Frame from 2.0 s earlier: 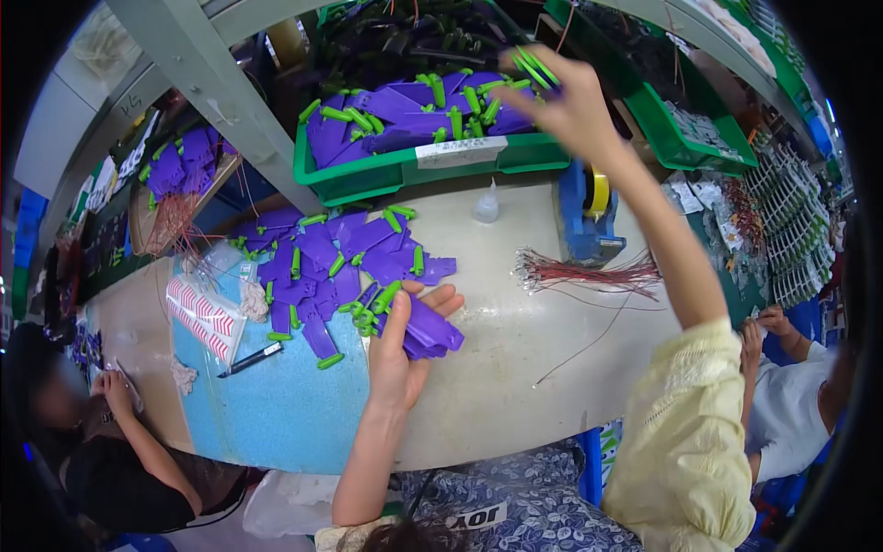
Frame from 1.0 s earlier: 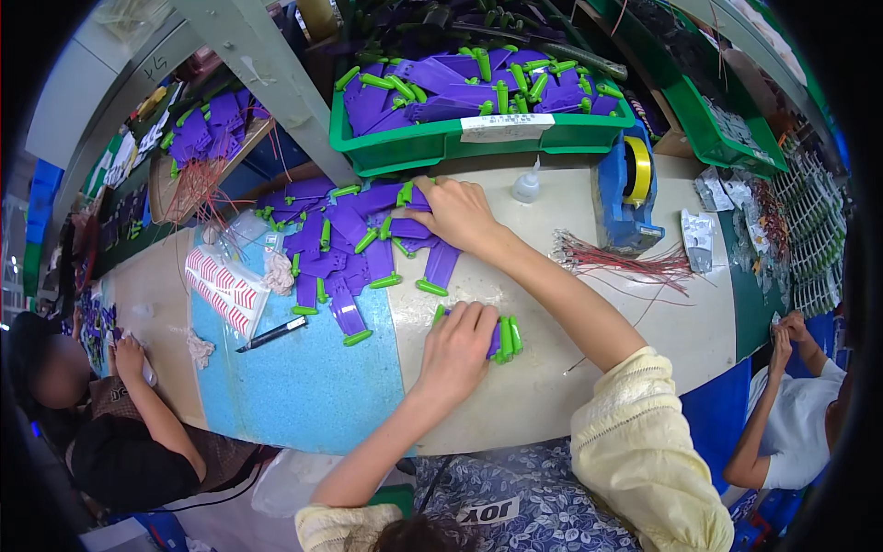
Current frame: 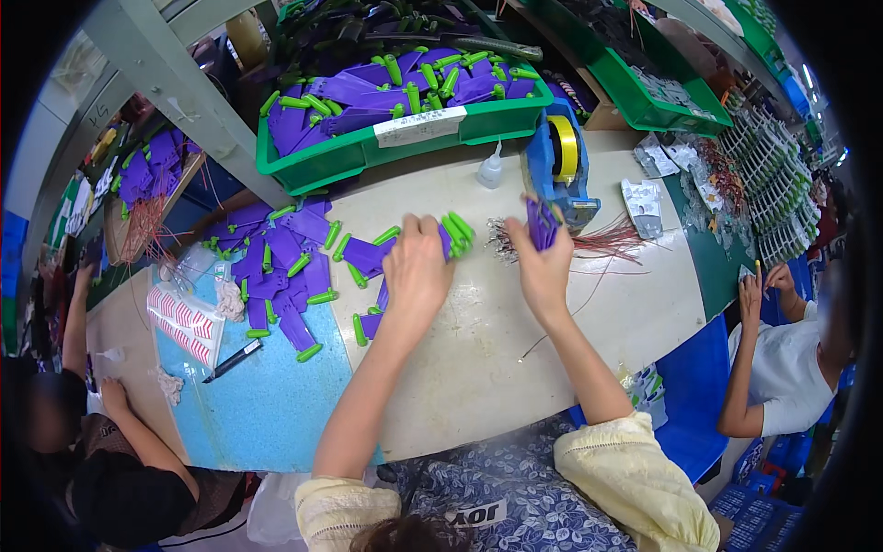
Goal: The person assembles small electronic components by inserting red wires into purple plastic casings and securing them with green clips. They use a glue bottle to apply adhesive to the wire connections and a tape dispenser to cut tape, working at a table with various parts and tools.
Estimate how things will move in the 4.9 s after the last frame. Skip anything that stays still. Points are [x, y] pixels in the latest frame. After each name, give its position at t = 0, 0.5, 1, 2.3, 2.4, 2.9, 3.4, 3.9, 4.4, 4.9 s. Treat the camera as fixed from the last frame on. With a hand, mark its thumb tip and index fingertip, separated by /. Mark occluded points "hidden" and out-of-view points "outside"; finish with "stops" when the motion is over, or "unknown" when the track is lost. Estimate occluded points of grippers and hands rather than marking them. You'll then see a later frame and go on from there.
large stack of purple casings: [444, 239] [398, 317] [369, 355] [431, 338] [420, 364] [470, 396] [486, 374] [491, 373] stops
small bunch of purple casings: [541, 224] [481, 303] [382, 247] [502, 370] [549, 347] [572, 322] [589, 291] stops
left hand: [445, 257]/[427, 234] [409, 295]/[414, 278] [381, 336]/[382, 324] [458, 337]/[452, 317] [446, 357]/[444, 345] [472, 377]/[478, 356] [523, 390]/[560, 399] [366, 352]/[354, 326] [388, 315]/[407, 309] [470, 314]/[476, 302]
right hand: [502, 221]/[518, 204] [447, 348]/[446, 302] [392, 261]/[391, 237] [491, 361]/[497, 329] [532, 356]/[542, 334] [574, 328]/[573, 302] [491, 353]/[483, 336] [420, 388]/[411, 358] [419, 246]/[431, 240] [517, 333]/[493, 304]

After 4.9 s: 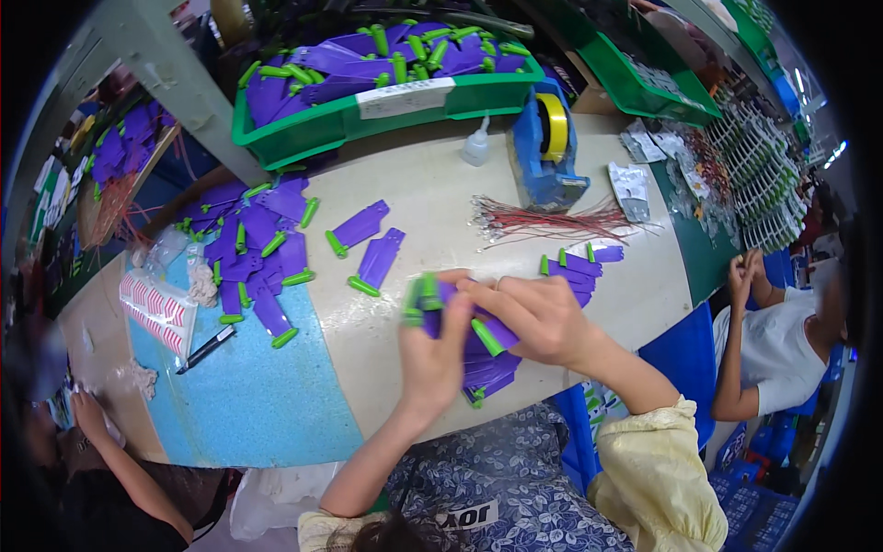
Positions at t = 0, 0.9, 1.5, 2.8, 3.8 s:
purple casing with green tip: hidden [488, 302] [469, 265] [465, 243] [467, 244]
thin red wire with LED: hidden [486, 244] [471, 269] [471, 273] [475, 241]
left hand: [454, 293]/[460, 282] [460, 320]/[474, 300] [460, 295]/[453, 242] [463, 289]/[442, 275] [459, 285]/[456, 247]
right hand: [503, 315]/[478, 282] [494, 251]/[493, 243] [473, 277]/[473, 272] [486, 278]/[489, 278] [562, 213]/[561, 222]

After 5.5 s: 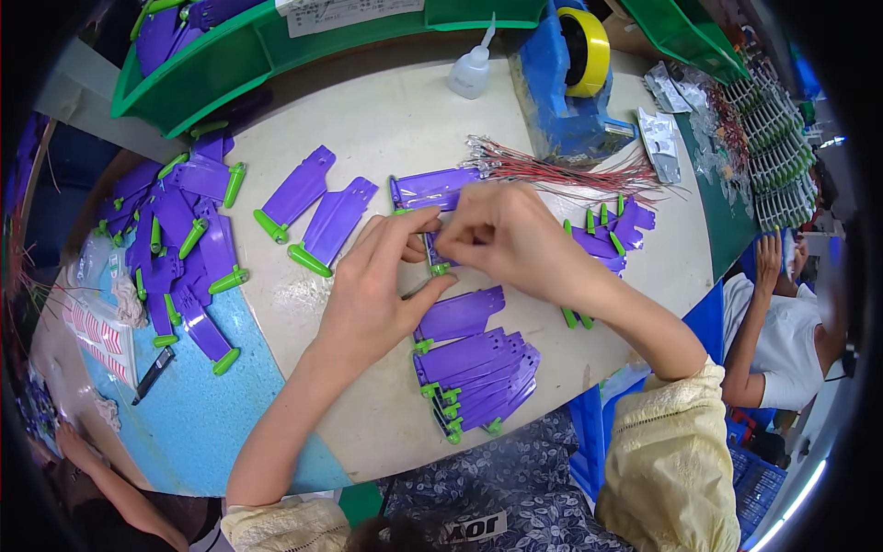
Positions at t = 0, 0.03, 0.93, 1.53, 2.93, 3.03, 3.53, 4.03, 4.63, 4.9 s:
purple casing with green tip: [453, 248] [451, 248] [460, 225] [457, 219] [453, 225] [455, 223] [448, 218] [421, 198] stops
purple casing with green tip: [459, 316] [459, 316] [459, 316] [459, 316] [459, 316] [459, 316] [459, 316] [455, 253] stops
thin red wire with LED: [441, 241] [438, 241] [471, 222] [474, 208] [474, 213] [478, 211] [457, 206] [432, 202] stops
thin red wire with LED: hidden hidden hidden hidden hidden hidden [472, 165] [463, 261] [434, 252] [444, 250]
left hand: [440, 279]/[431, 211] [441, 279]/[430, 212] [452, 283]/[431, 265] [442, 279]/[426, 255] [440, 273]/[450, 236] [441, 274]/[453, 236] [433, 251]/[445, 203] [441, 297]/[440, 252] [445, 288]/[434, 229] [445, 285]/[433, 225]
right hand: [452, 249]/[450, 242] [448, 247]/[445, 239] [490, 205]/[494, 192] [604, 144]/[608, 164] [508, 205]/[510, 198] [507, 204]/[511, 199] [478, 168]/[478, 155] [473, 272]/[475, 263] [452, 257]/[447, 248] [458, 257]/[456, 249]

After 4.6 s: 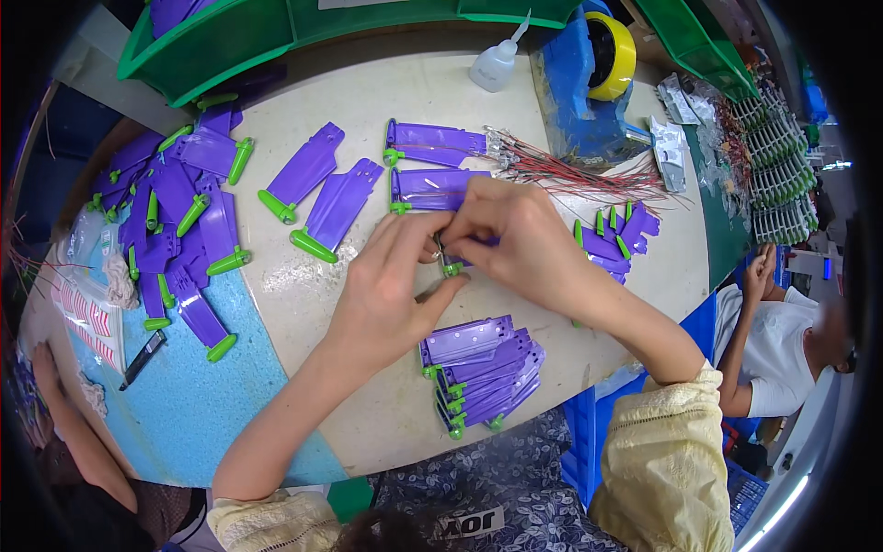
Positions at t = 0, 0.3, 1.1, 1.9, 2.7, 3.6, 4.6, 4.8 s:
purple casing with green tip: [466, 248] [472, 247] [470, 241] [464, 244] [493, 219] [480, 222] [455, 196] [455, 196]
purple casing with green tip: [468, 339] [468, 339] [468, 339] [468, 339] [468, 339] [468, 339] [473, 273] [476, 271]
thin red wire with LED: [444, 243] [455, 241] [447, 242] [452, 260] [503, 211] [501, 210] [469, 208] [469, 208]
left hand: [452, 281]/[447, 220] [452, 278]/[446, 216] [454, 274]/[447, 212] [452, 273]/[441, 240] [456, 280]/[435, 260] [446, 269]/[461, 233] [460, 297]/[454, 231] [461, 298]/[459, 238]
right hand: [462, 249]/[458, 240] [469, 250]/[467, 242] [460, 243]/[456, 231] [473, 265]/[460, 254] [635, 110]/[628, 123] [576, 206]/[572, 190] [468, 283]/[470, 277] [470, 274]/[471, 268]

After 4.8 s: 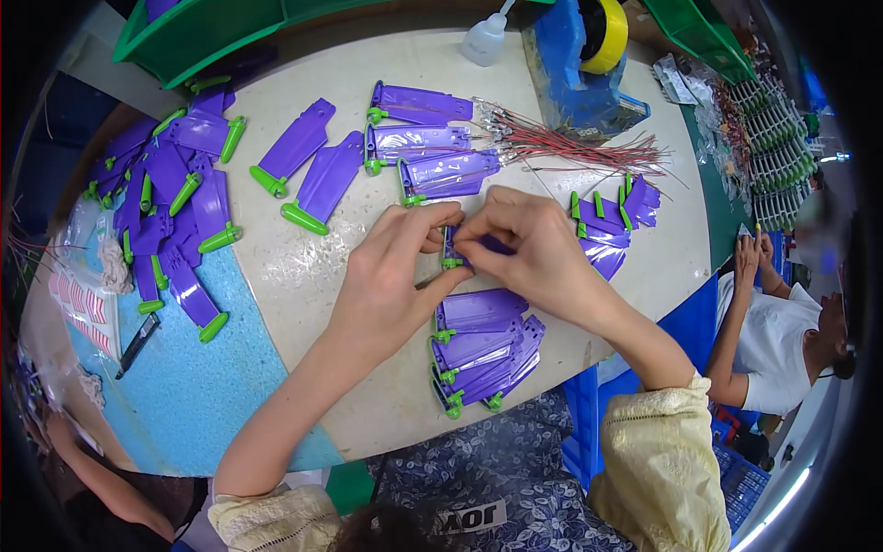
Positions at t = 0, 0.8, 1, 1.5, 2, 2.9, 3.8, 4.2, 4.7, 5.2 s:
purple casing with green tip: [472, 244] [468, 218] [468, 211] [476, 203] [472, 206] [448, 179] stops
purple casing with green tip: [480, 310] [480, 310] [480, 310] [480, 310] [480, 310] [490, 293] [460, 256] [461, 240] [462, 236] [466, 224]
thin red wire with LED: [455, 240] [479, 217] [478, 210] [512, 178] [508, 178] [456, 188] stops
thin red wire with LED: hidden hidden hidden hidden hidden [534, 162] [447, 252] [449, 251] [448, 255] [475, 224]
left hand: [457, 273]/[454, 209] [460, 271]/[439, 245] [461, 270]/[432, 256] [460, 267]/[443, 249] [461, 264]/[461, 201] [456, 319]/[478, 296] [434, 281]/[436, 231] [449, 273]/[440, 216] [450, 274]/[438, 235] [457, 276]/[439, 261]
right hand: [465, 247]/[467, 241] [486, 218]/[483, 209] [480, 210]/[490, 207] [575, 144]/[580, 133] [614, 126]/[614, 150] [544, 166]/[550, 162] [459, 254]/[456, 241] [468, 264]/[456, 250] [468, 266]/[454, 253] [491, 221]/[498, 215]

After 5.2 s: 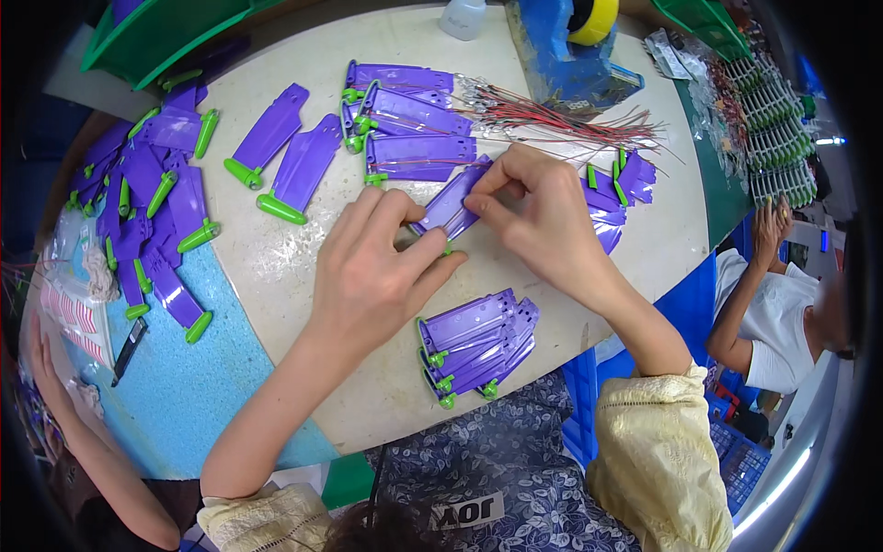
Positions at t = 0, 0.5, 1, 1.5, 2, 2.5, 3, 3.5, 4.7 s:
purple casing with green tip: [453, 204] [470, 195] [470, 200] [462, 200] [472, 199] [459, 211] [450, 192] stops
purple casing with green tip: [466, 319] [466, 319] [466, 319] [466, 319] [466, 319] [466, 319] [466, 319] [453, 252] [455, 229]
thin red wire with LED: [464, 204] [488, 179] [483, 201] [493, 179] [493, 173] [461, 200] [470, 194] stops
thin red wire with LED: hidden hidden hidden hidden hidden hidden [500, 101] [598, 255] [440, 244]
left hand: [446, 259]/[426, 245] [443, 259]/[421, 244] [448, 257]/[460, 166] [442, 256]/[436, 233] [439, 250]/[454, 202] [438, 251]/[440, 167] [421, 219]/[433, 141] [427, 297]/[438, 262] [450, 265]/[440, 213]
right hand: [480, 201]/[488, 194] [615, 62]/[611, 78] [500, 237]/[481, 227] [513, 187]/[505, 172] [509, 161]/[508, 153] [472, 188]/[480, 185] [494, 121]/[497, 113] [601, 268]/[613, 248] [466, 254]/[447, 249]

